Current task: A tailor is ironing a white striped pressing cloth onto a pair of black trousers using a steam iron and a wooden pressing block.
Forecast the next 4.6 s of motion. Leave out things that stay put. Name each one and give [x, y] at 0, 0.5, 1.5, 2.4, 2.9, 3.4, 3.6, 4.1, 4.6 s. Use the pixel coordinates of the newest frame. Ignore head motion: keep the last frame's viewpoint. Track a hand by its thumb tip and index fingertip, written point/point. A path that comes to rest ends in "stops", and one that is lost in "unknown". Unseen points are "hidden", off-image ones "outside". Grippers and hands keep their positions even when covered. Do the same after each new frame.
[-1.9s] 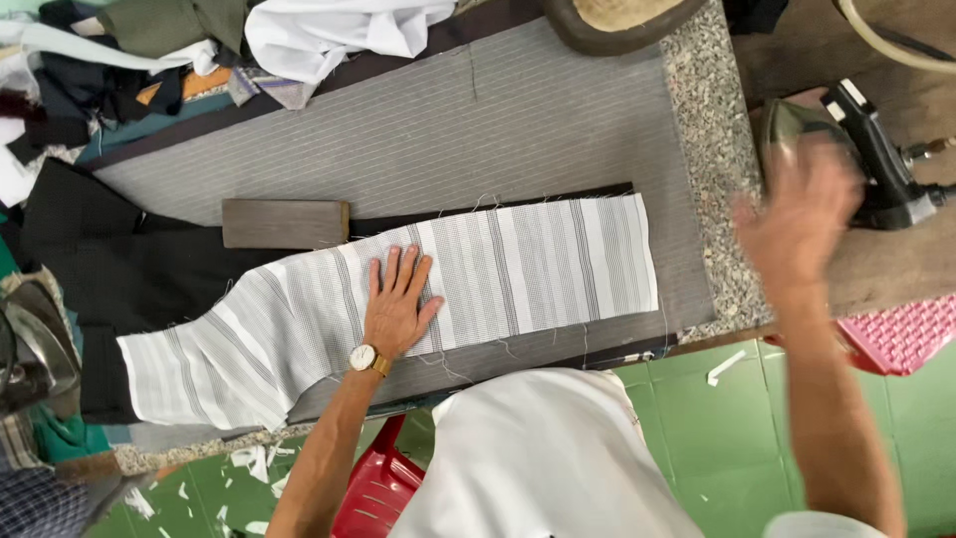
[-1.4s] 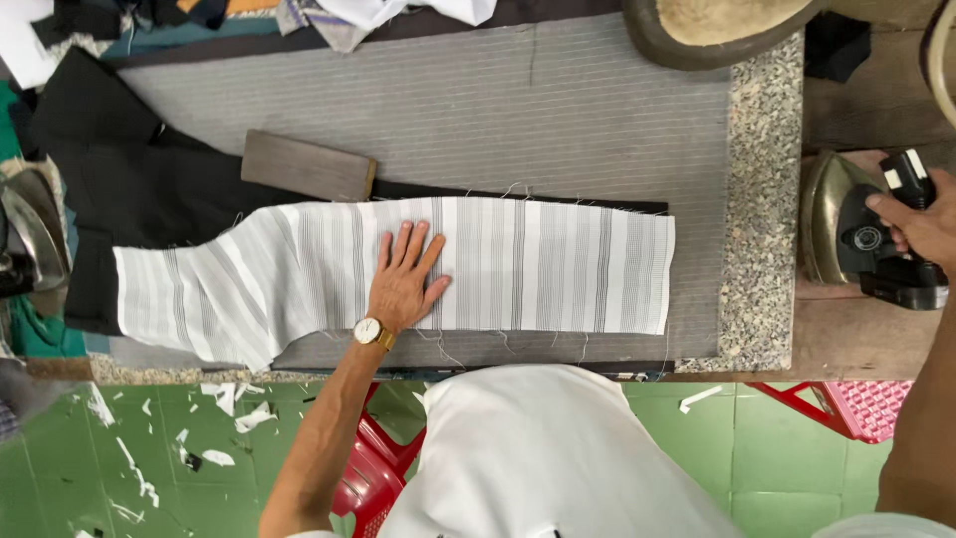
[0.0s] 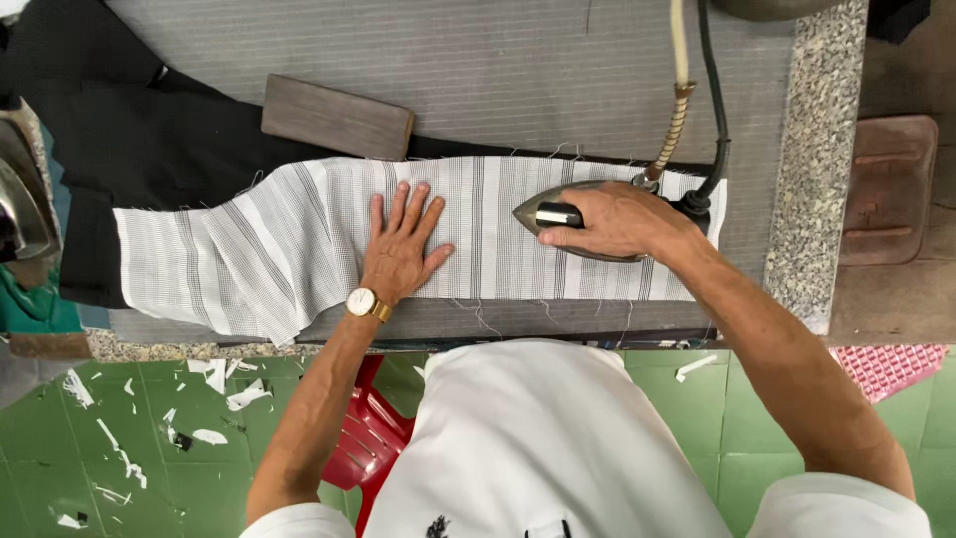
steam iron with black handle: [600, 221] [608, 222] [631, 249] [325, 198] [353, 210] [636, 205] [655, 203] [594, 210] [511, 217]
white striped pressing cloth: [411, 236] [411, 236] [443, 234] stops
wooden pressing block: [338, 118] [338, 118] [338, 118] [338, 118] [338, 118] [349, 114] [372, 125] [386, 204] [324, 187]
left hand: [454, 247]/[442, 199] [603, 270]/[577, 238] [292, 208]/[254, 183] [267, 218]/[246, 189] [275, 201]/[253, 172] [340, 152]/[349, 77] [370, 165]/[365, 88] [373, 235]/[386, 175] [321, 223]/[323, 159]
right hand: [532, 234]/[556, 215] [539, 228]/[563, 215] [596, 256]/[615, 245] [282, 221]/[320, 207] [292, 233]/[333, 224] [571, 215]/[597, 190] [598, 214]/[616, 190] [526, 235]/[568, 231] [437, 253]/[463, 240]

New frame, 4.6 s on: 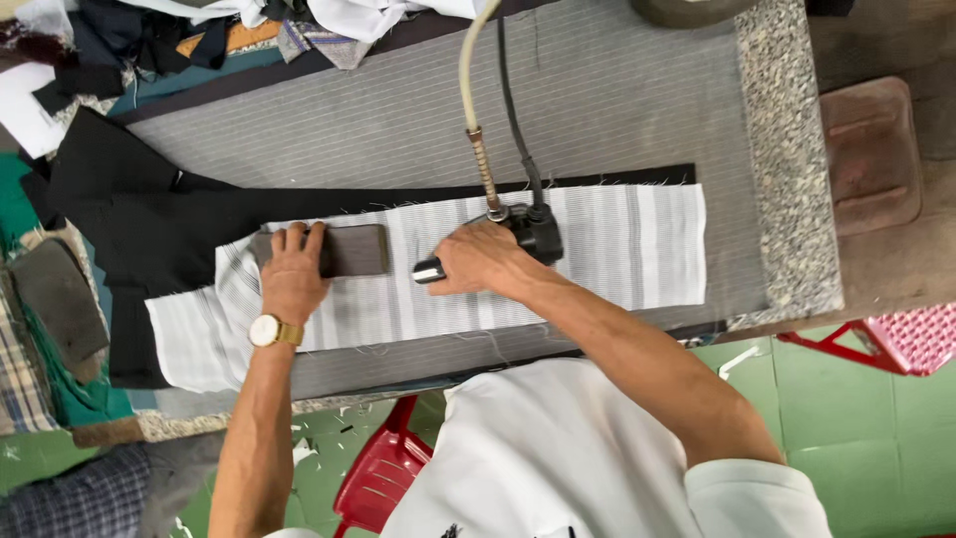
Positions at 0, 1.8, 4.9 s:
white striped pressing cloth: [426, 291] [426, 291] [453, 109]
wooden pressing block: [326, 251] [578, 50] [578, 50]
left hand: [326, 284]/[320, 226] [379, 297]/[349, 293] [298, 220]/[279, 207]
right hand: [428, 295]/[452, 279] [784, 168]/[787, 162] [651, 130]/[663, 106]

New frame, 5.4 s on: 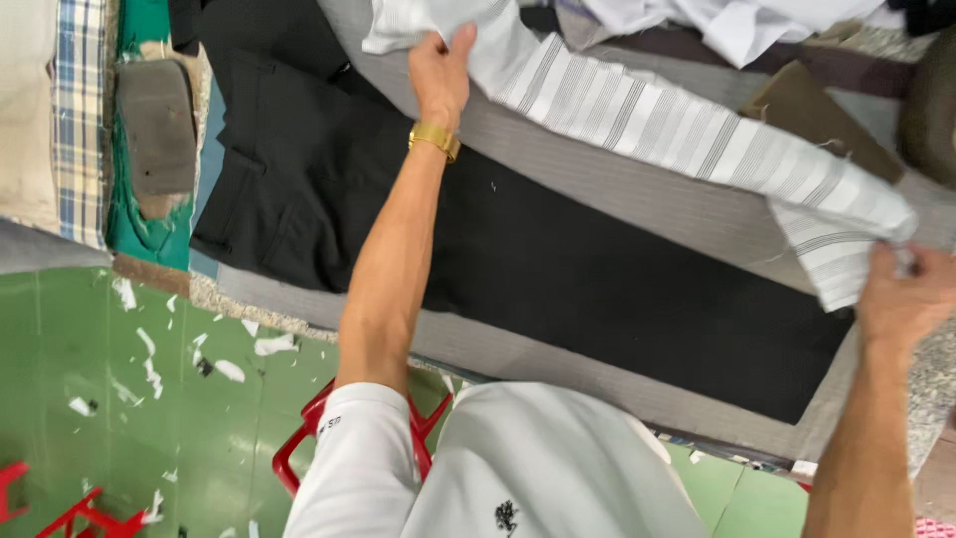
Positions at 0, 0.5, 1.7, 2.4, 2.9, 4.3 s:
white striped pressing cloth: [657, 127] [636, 163] [636, 163] [625, 155] hidden outside
left hand: [471, 26]/[448, 63] [426, 231]/[411, 200] [430, 218]/[410, 187] [450, 27]/[441, 37] outside [745, 159]/[820, 77]
right hand: [882, 242]/[904, 247] [766, 308]/[799, 287] [679, 311]/[697, 280] [763, 205]/[769, 204] [900, 23]/[890, 10] [801, 301]/[832, 282]

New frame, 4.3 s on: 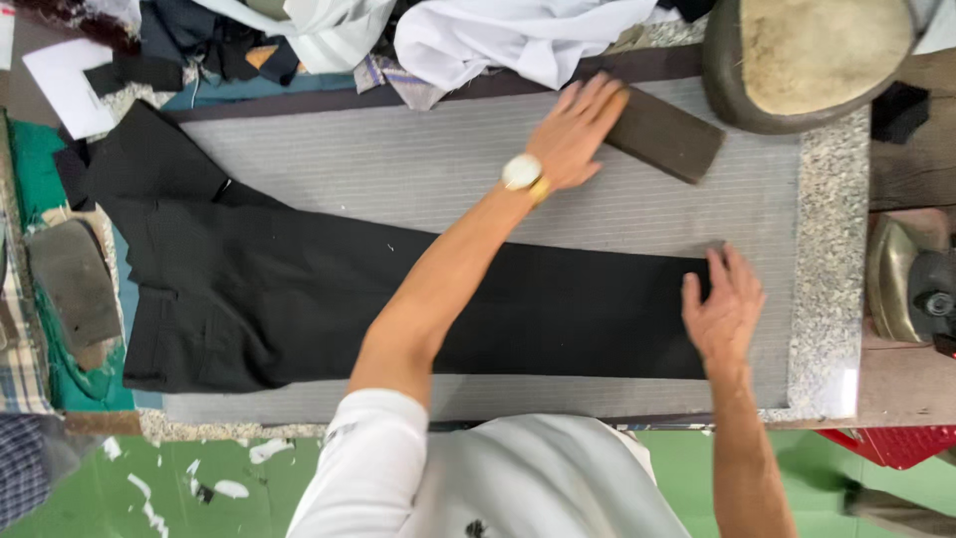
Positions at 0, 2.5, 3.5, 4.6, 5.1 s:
wooden pressing block: [657, 131] [358, 225] stops
black trousers: [381, 299] [381, 299] [345, 304] [363, 296] [341, 310]
left hand: [600, 169]/[626, 92] [235, 460]/[272, 448] [205, 351]/[208, 351] [182, 367]/[202, 366] [148, 392]/[190, 383]

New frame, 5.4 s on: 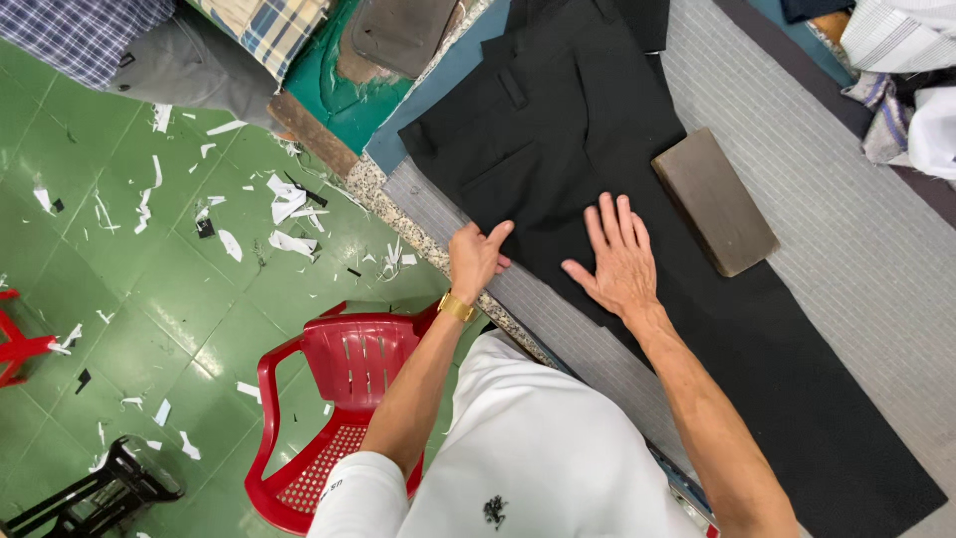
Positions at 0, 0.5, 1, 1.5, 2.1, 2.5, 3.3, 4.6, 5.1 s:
black trousers: [665, 269] [678, 280] [679, 283] [671, 279] [654, 270] [654, 270] [636, 263] [649, 264] [649, 264]
left hand: [512, 222]/[500, 237] [523, 234]/[512, 252] [511, 236]/[511, 256] [505, 233]/[502, 253] [610, 258]/[615, 219] [595, 290]/[629, 251] outside [827, 535]/[812, 516] [492, 421]/[490, 416]
right hand: [565, 264]/[588, 209] [611, 216]/[623, 207] [606, 222]/[618, 193] [558, 281]/[572, 231] [791, 341]/[812, 325] [833, 437]/[884, 442] [940, 495]/[955, 479] unknown

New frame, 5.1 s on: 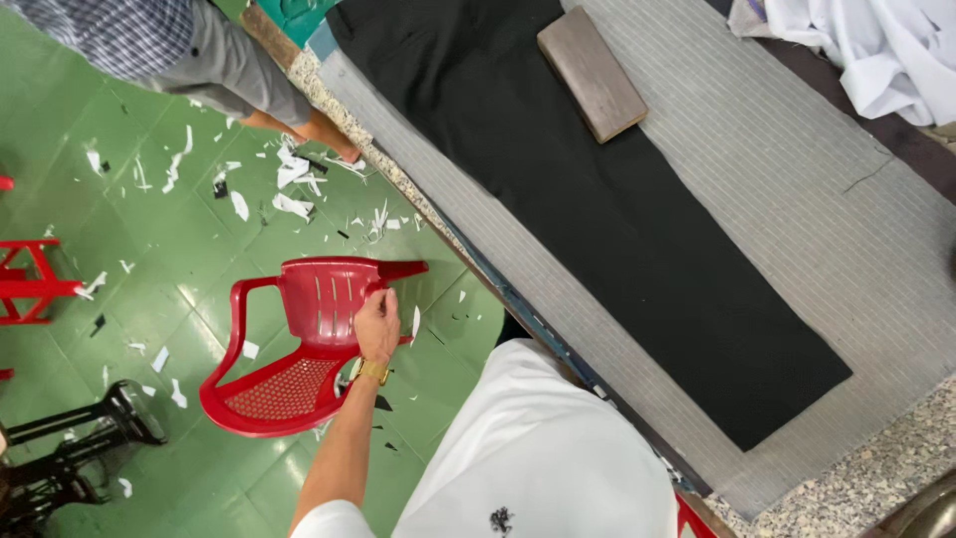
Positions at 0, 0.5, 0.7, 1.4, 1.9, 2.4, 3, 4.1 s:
steam iron with black handle: hidden [785, 399] [613, 228] [550, 231] [469, 124] [438, 109] [462, 131] [525, 269]
wooden pressing block: [592, 75] [592, 75] [592, 75] [592, 75] [592, 75] [592, 75] [600, 77] [479, 175]
black trousers: [575, 187] [575, 187] [575, 187] [568, 185] [571, 167] stops
left hand: [394, 292]/[396, 293] [319, 165]/[316, 169] [334, 77]/[311, 78] [361, 43]/[336, 32] [362, 29]/[338, 18] [344, 21]/outside [552, 88]/[601, 34] [443, 184]/[483, 144]

